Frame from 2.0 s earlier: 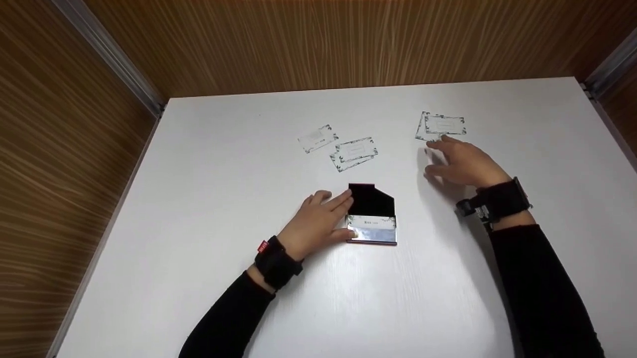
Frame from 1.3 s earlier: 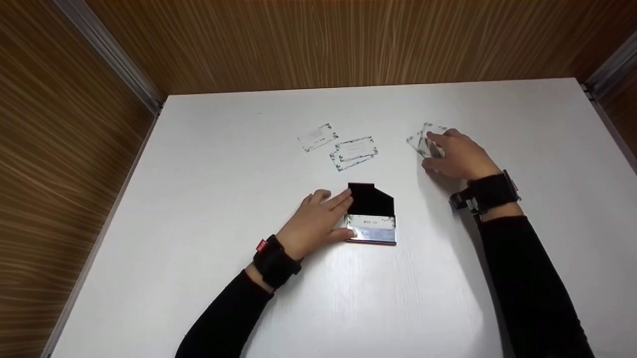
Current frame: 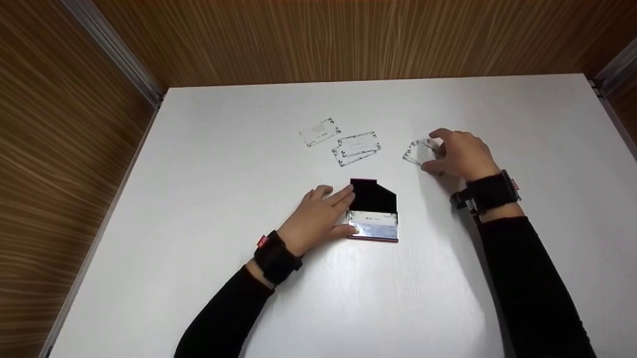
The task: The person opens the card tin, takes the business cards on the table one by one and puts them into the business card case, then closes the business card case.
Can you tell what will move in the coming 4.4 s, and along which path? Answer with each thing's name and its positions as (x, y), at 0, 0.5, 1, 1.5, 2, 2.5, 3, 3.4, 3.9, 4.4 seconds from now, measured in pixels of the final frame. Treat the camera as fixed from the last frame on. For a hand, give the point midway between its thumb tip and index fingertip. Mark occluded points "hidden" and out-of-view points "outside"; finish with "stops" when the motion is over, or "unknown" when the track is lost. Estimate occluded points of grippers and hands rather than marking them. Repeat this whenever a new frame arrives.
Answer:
white business card with leafy border: (429, 150) (427, 154) (424, 147) (421, 145) (417, 138) (427, 127) (424, 124) (415, 140) (412, 138) (395, 149)
right hand: (431, 151) (437, 154) (433, 140) (429, 139) (432, 147) (420, 125) (433, 109) (428, 128) (421, 120) (417, 145)

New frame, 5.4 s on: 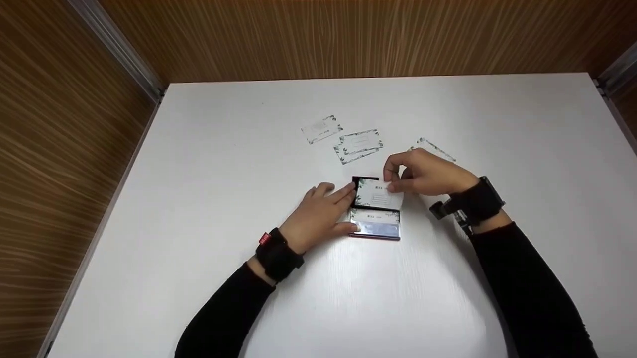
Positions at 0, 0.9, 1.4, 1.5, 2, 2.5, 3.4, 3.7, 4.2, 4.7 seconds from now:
white business card with leafy border: (379, 194) (376, 210) (375, 216) stops
white business card with leafy border: (433, 150) (433, 150) (433, 150) (433, 150) (433, 150) (420, 152) (428, 153) (427, 154) (420, 148) (415, 145)
right hand: (394, 185) (389, 201) (388, 212) (387, 213) (385, 213) (423, 151) (437, 155) (438, 158) (436, 152) (424, 154)

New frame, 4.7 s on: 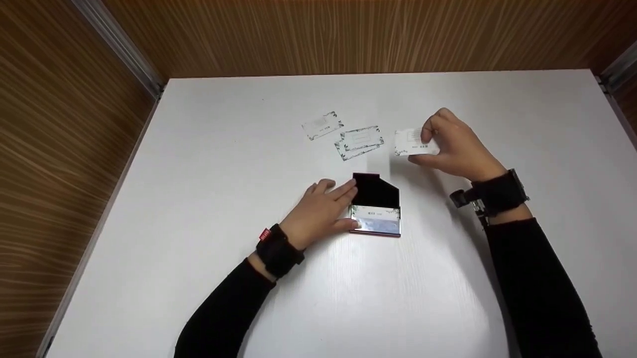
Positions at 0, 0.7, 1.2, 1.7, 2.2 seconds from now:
white business card with leafy border: (416, 142) (415, 148) (419, 151) (412, 153) (391, 166)
right hand: (425, 150) (424, 139) (421, 139) (419, 135) (409, 161)

